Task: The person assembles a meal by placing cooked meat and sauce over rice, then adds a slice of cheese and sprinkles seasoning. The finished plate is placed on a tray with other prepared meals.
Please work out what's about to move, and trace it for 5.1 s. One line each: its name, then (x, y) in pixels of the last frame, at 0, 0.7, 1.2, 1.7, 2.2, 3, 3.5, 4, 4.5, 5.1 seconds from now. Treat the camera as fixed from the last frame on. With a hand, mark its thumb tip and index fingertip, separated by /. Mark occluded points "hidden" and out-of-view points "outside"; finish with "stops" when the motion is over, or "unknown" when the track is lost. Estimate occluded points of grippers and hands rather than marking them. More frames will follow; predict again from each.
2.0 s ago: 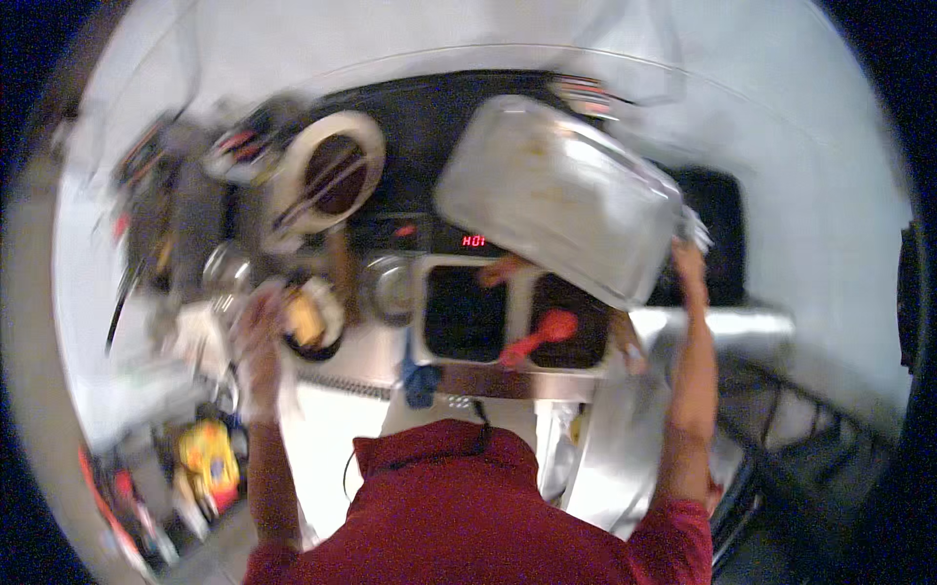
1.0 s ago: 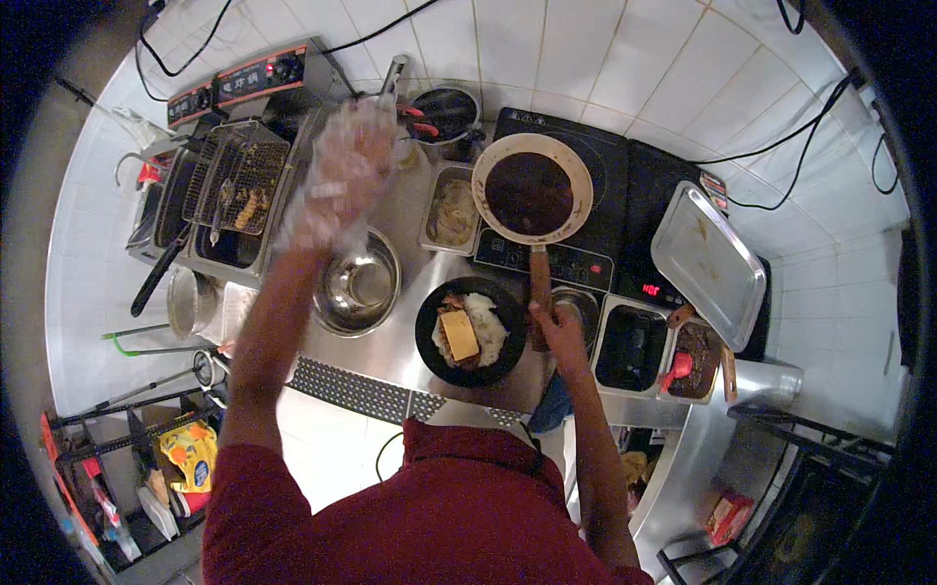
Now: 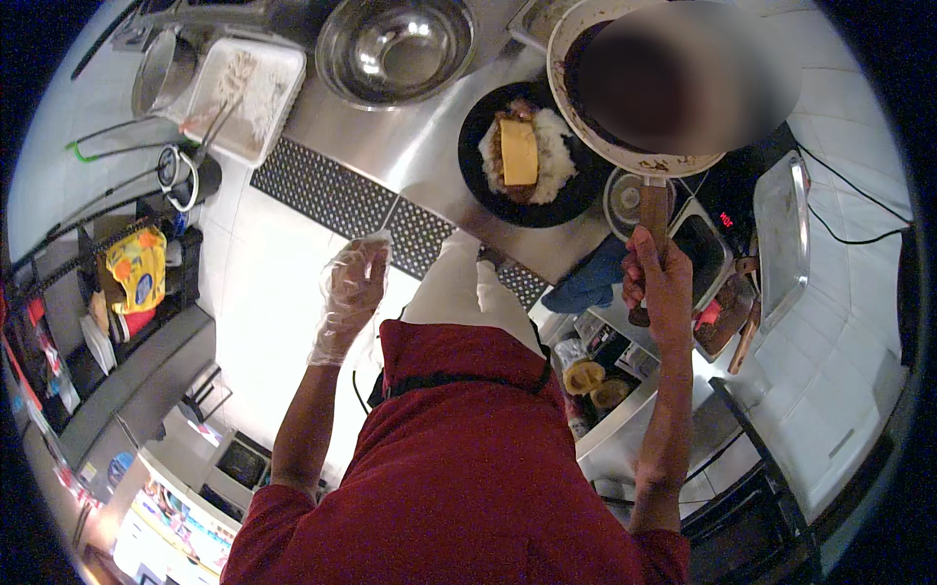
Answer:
cream frying pan with wooden handle: (644, 85) (615, 106) (619, 107) (617, 125) (621, 140) (622, 156) (621, 155) (616, 151) (618, 151) (609, 161)
left hand: (381, 251)/(381, 249) (391, 302)/(387, 306) (390, 304)/(388, 302) (392, 308)/(391, 313) (396, 307)/(393, 317) (399, 311)/(400, 315) (395, 314)/(395, 315) stops
right hand: (638, 230)/(632, 254) (625, 247)/(626, 266) (629, 248)/(632, 265) (630, 254)/(634, 277) (635, 277)/(641, 297) (635, 300)/(642, 314) (641, 285)/(651, 299) (639, 248)/(652, 274) (645, 266)/(659, 284) (627, 280)/(641, 292)

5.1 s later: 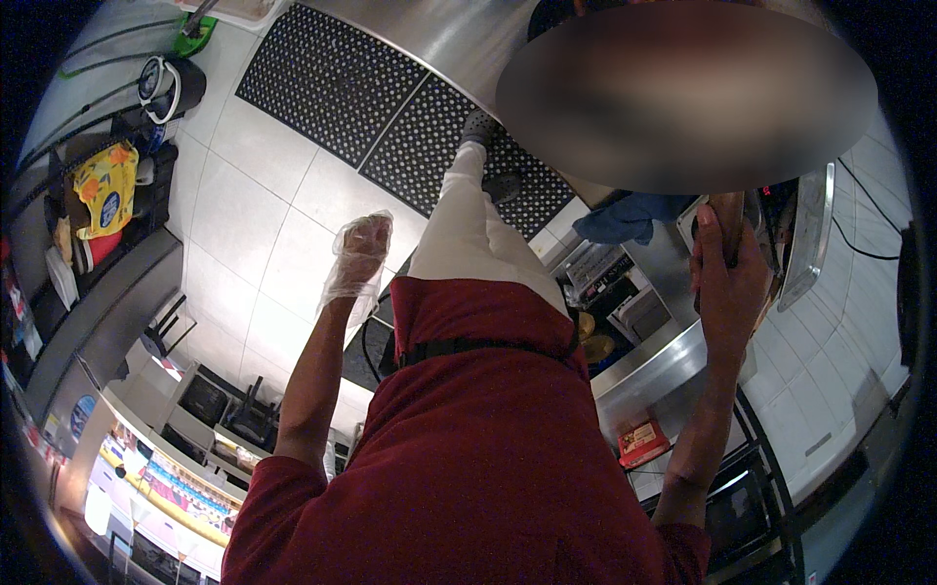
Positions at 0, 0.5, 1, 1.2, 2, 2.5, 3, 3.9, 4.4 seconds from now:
cream frying pan with wooden handle: (688, 88) (690, 60) (734, 46) (752, 42) (848, 153) (816, 72) (769, 18) (755, 12) (792, 43)
black bowl of rice, meat and cheese: (559, 10) (559, 10) (559, 10) (559, 10) (559, 10) (559, 10) (559, 10) (638, 57) (645, 99)
left hand: (382, 228)/(385, 226) (377, 234)/(380, 224) (377, 182)/(366, 189) (369, 156)/(359, 162) (371, 123)/(373, 122) (368, 141)/(369, 135) (356, 164)/(353, 165) (522, 61)/(534, 57) (501, 130)/(534, 93)
right hand: (700, 211)/(701, 231) (694, 226)/(681, 250) (683, 196)/(648, 225) (672, 179)/(636, 208) (727, 228)/(687, 244) (743, 123)/(709, 133) (708, 81)/(677, 99) (693, 86)/(694, 101) (675, 219)/(677, 190)

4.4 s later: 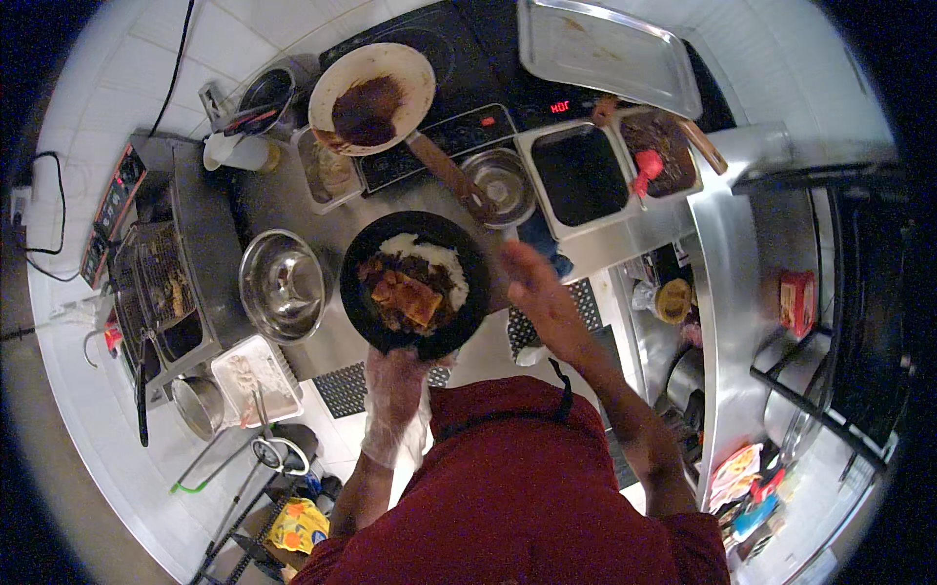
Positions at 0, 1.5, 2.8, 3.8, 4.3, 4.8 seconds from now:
black bowl of rice, meat and cheese: (414, 285) (688, 554) (746, 535) (703, 544) (707, 539) (710, 533)
red basket of tempura with paper liner: hidden (734, 528) (734, 528) (725, 529) (748, 516) (750, 518)
left hand: (425, 352)/(412, 318) (689, 536)/(697, 530) (735, 545)/(734, 533) (682, 552)/(680, 544) (684, 546)/(684, 538) (685, 540)/(685, 531)
right hand: (510, 287)/(508, 250) outside/(675, 558) (724, 556)/(726, 539) (713, 544)/(713, 544) (730, 532)/(730, 530) (717, 534)/(717, 531)

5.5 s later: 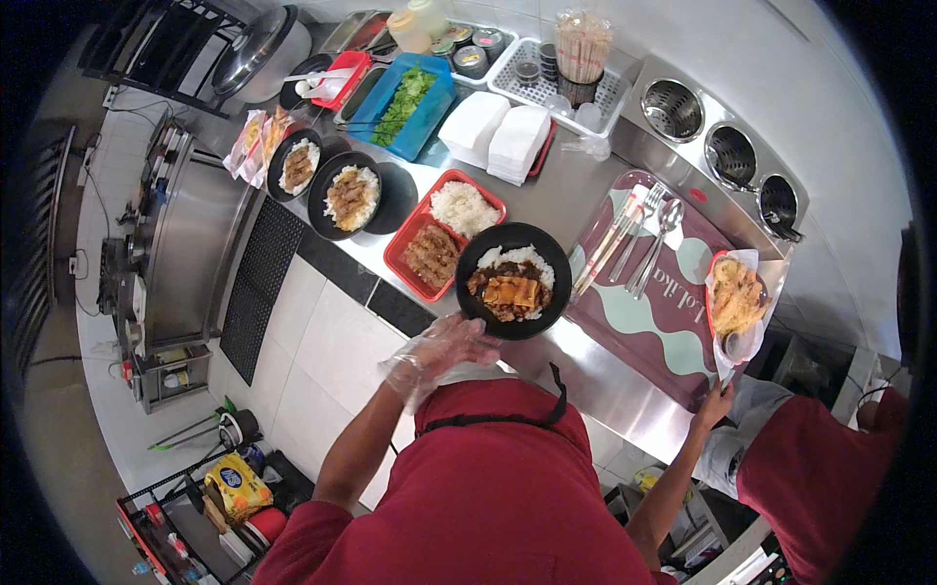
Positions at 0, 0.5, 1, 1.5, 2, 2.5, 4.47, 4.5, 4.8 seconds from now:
red bento box with rice and meat: (444, 234) (441, 235) (418, 218) stops
metal seasoning shaker with pink label: (488, 42) (488, 42) (488, 42) (488, 42) (488, 42) (473, 34) (367, 247) stops
left hand: (478, 326)/(486, 319) (402, 277)/(407, 276) (365, 218)/(375, 220) (408, 64)/(407, 52) (477, 41)/(475, 28) (497, 40)/(491, 21) (368, 267)/(394, 223) stops
right hand: (720, 379)/(724, 375) (697, 426)/(679, 434) (563, 420)/(559, 420) (513, 483)/(523, 477) (475, 463)/(476, 458) (501, 451)/(506, 450) (439, 410)/(449, 404) (439, 410)/(448, 404) (447, 411)/(456, 405)

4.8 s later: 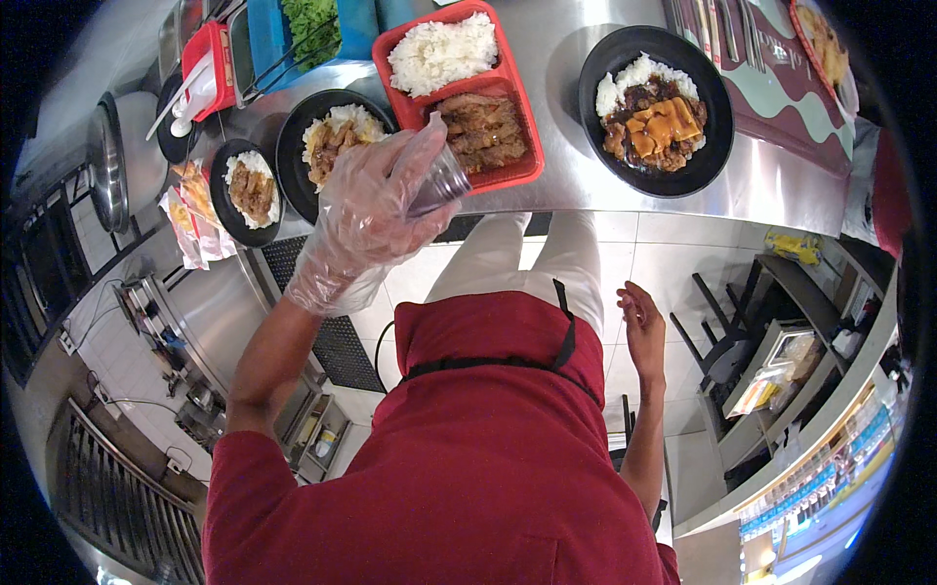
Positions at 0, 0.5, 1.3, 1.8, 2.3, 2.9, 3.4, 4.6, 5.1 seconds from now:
metal seasoning shaker with pink label: (435, 184) (419, 146) outside (289, 220) (287, 230) (297, 208) (290, 163) (239, 245) (231, 237)
left hand: (448, 204)/(444, 130) (437, 165)/(428, 93) unknown
right hand: (628, 297)/(627, 284) (631, 301)/(631, 288) (658, 295)/(659, 281) (637, 288)/(637, 274) (632, 305)/(634, 287) (652, 300)/(654, 288) (660, 293)/(660, 280) (594, 299)/(598, 287) (552, 342)/(555, 328)

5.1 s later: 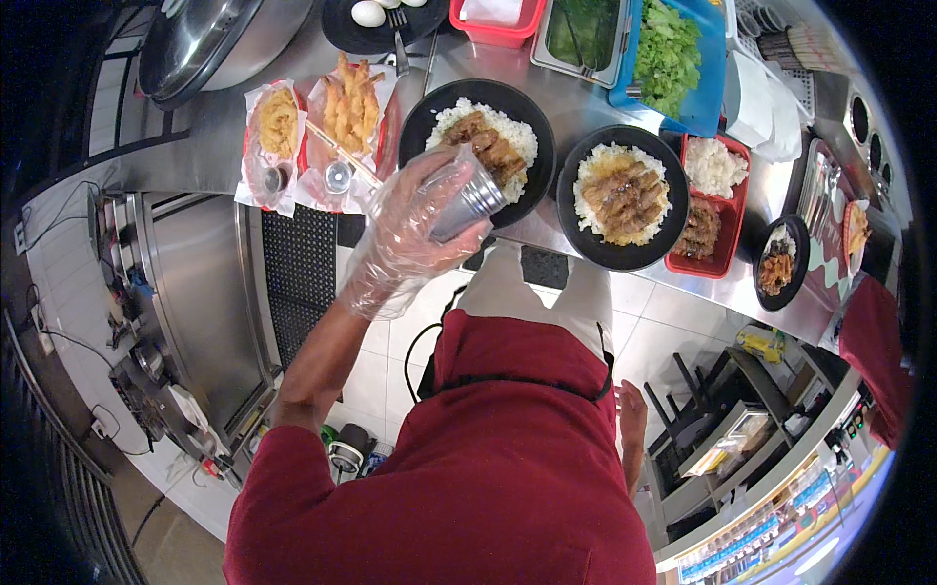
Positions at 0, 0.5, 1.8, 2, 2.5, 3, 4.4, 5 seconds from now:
metal seasoning shaker with pink label: (464, 202) (464, 159) hidden outside outside hidden hidden hidden
metal seasoning shaker with yellow label: (717, 2) (717, 2) (717, 2) (717, 2) (717, 2) outside (709, 245) (715, 226)
left hand: (476, 224)/(473, 163) (479, 183)/(462, 118) unknown
right hand: (622, 391)/(622, 380) (618, 387)/(618, 378) (627, 360)/(627, 350) (632, 368)/(628, 360) (663, 389)/(655, 381) (704, 372)/(696, 380) (640, 368)/(643, 358) (640, 367)/(641, 356)

